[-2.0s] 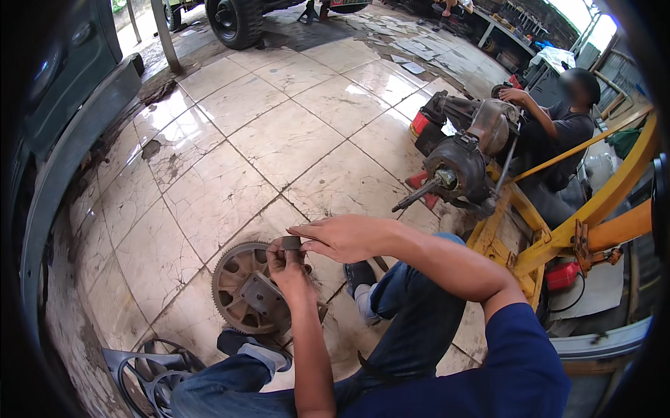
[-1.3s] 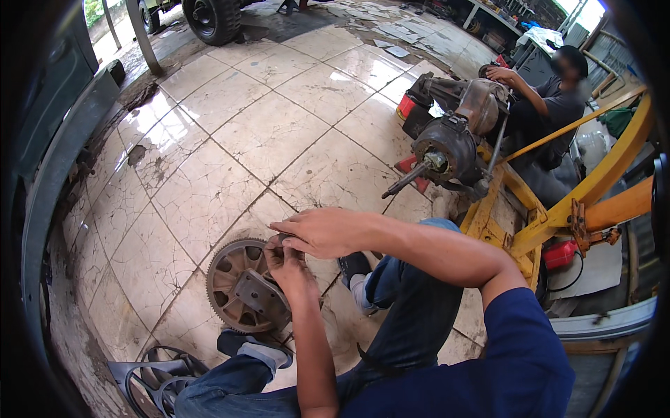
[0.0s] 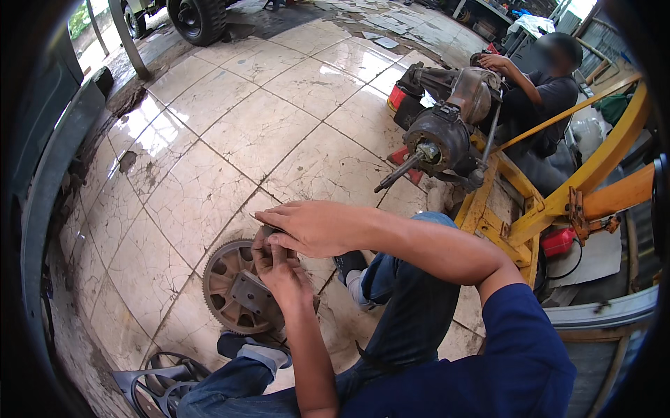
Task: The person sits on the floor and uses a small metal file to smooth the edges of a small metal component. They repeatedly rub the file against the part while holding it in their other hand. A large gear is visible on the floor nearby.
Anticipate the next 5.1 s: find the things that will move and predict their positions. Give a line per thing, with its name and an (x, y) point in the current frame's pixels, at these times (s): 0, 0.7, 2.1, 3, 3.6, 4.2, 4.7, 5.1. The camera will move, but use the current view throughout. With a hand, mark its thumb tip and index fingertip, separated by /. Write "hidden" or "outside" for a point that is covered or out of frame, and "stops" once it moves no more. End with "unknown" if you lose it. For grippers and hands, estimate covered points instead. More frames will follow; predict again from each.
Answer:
small dark metal nut: (270, 232) (270, 230) (255, 231) hidden hidden (259, 245) (261, 239) (263, 240)
red sandpaper piece: (259, 217) (257, 212) (246, 217) (253, 197) (245, 217) (251, 233) (252, 229) (255, 228)
left hand: (272, 238)/(264, 228) (278, 237)/(265, 227) (255, 241)/(262, 230) (295, 230)/(294, 215) (264, 243)/(270, 227) (260, 248)/(263, 233) stops
right hand: (273, 240)/(262, 214) (269, 236)/(262, 212) (262, 244)/(253, 216) (260, 214)/(257, 198) (258, 238)/(251, 218) (260, 253)/(252, 231) (263, 244)/(257, 228) (264, 243)/(260, 227)

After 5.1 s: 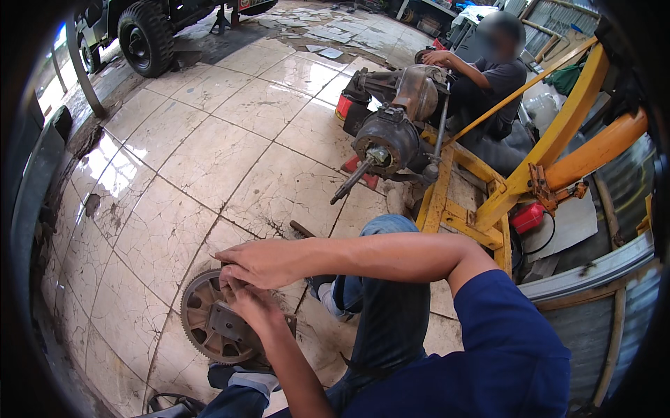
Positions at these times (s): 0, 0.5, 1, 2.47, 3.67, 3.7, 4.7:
small dark metal nut: (227, 268) (227, 265) (235, 263) (233, 261) (246, 263) (247, 263) (244, 253)
red sandpaper piece: (217, 257) (220, 253) (221, 243) (217, 251) (219, 230) (218, 232) (224, 236)
left hand: (225, 271)/(225, 260) (229, 269)/(226, 257) (243, 264)/(234, 253) (230, 268)/(234, 253) (238, 277)/(247, 259) (239, 278)/(248, 258) (256, 256)/(251, 249)
right hand: (227, 271)/(221, 255) (229, 269)/(223, 253) (229, 258)/(225, 242) (230, 266)/(224, 248) (231, 242)/(220, 228) (231, 243)/(219, 228) (237, 247)/(224, 234)

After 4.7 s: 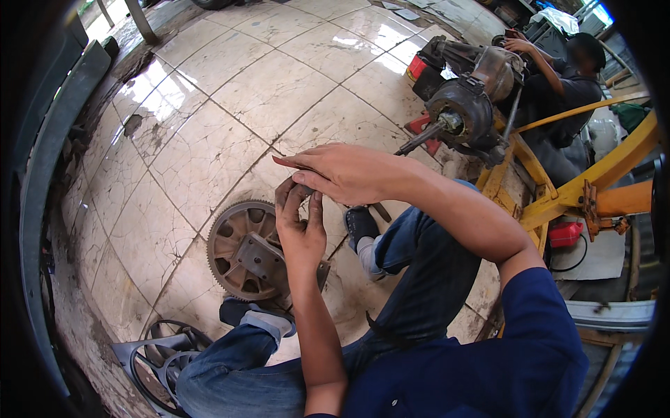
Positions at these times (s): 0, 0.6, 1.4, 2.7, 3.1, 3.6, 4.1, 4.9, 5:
red sandpaper piece: (286, 162) (282, 174) (285, 170) (280, 167) (285, 159) (277, 173) (278, 167) (275, 168) (270, 174)
left hand: (314, 192)/(310, 183) (305, 194)/(304, 191) (315, 193)/(315, 189) (304, 190)/(312, 186) (310, 191)/(308, 176) (291, 191)/(297, 189) (308, 192)/(308, 194) (297, 195)/(304, 196) (292, 194)/(299, 196)
right hand: (299, 176)/(284, 161) (293, 192)/(287, 170) (295, 189)/(290, 169) (296, 172)/(286, 167) (301, 163)/(293, 157) (296, 188)/(280, 170) (294, 188)/(284, 164) (291, 186)/(277, 167) (291, 192)/(273, 171)

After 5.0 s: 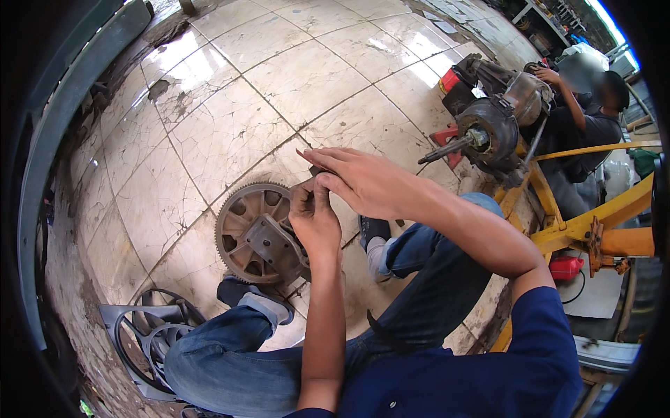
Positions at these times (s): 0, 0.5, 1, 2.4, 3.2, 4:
small dark metal nut: (318, 173) (343, 165) (319, 164) (338, 184) (334, 187) (328, 189)
red sandpaper piece: (306, 156) (337, 129) (319, 144) (319, 157) stops
left hand: (321, 181)/(327, 184) (347, 179)/(344, 174) (326, 177)/(325, 168) (355, 189)/(346, 184) (349, 189)/(341, 193) (347, 189)/(338, 180)
right hand: (325, 177)/(308, 154) (347, 118)/(342, 135) (338, 160)/(323, 140) (329, 170)/(329, 165) (326, 172)/(320, 166) (324, 177)/(318, 162)

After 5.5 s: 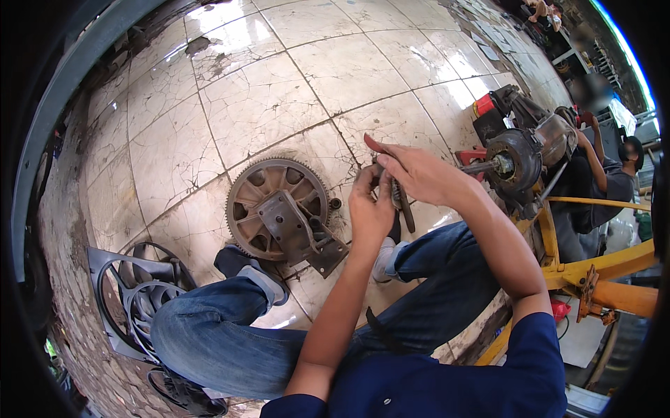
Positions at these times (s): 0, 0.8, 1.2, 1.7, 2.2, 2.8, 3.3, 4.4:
small dark metal nut: (381, 167) (381, 182) (341, 158) (373, 169) (378, 202) (387, 169) (384, 168) (369, 160)
red sandpaper piece: (374, 144) (369, 142) (381, 147) (368, 153) (368, 172) (380, 149) (377, 146) (368, 136)
left hand: (388, 175)/(386, 171) (392, 182)/(390, 173) (344, 163)/(349, 159) (381, 178)/(380, 169) (404, 212)/(408, 200) (386, 172)/(396, 171) (386, 177)/(393, 171) (373, 169)/(370, 162)
right hand: (384, 159)/(373, 142) (380, 157)/(374, 153) (394, 162)/(385, 153) (384, 172)/(371, 152) (385, 189)/(374, 176) (393, 171)/(382, 150) (390, 167)/(376, 142) (376, 162)/(368, 136)

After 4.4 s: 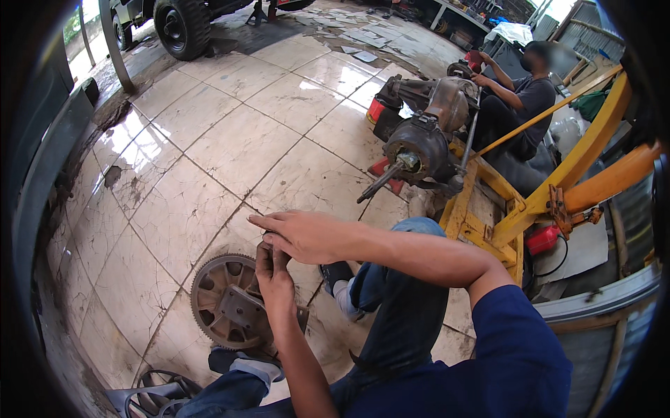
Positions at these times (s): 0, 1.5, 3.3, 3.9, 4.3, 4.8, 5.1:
small dark metal nut: (270, 236) (277, 251) (289, 248) (270, 241) (270, 236) (283, 241) (278, 245)
left hand: (275, 243)/(274, 235) (289, 249)/(288, 241) (303, 251)/(297, 242) (275, 245)/(280, 238) (276, 244)/(276, 240) (297, 245)/(293, 240) (288, 248)/(280, 238)

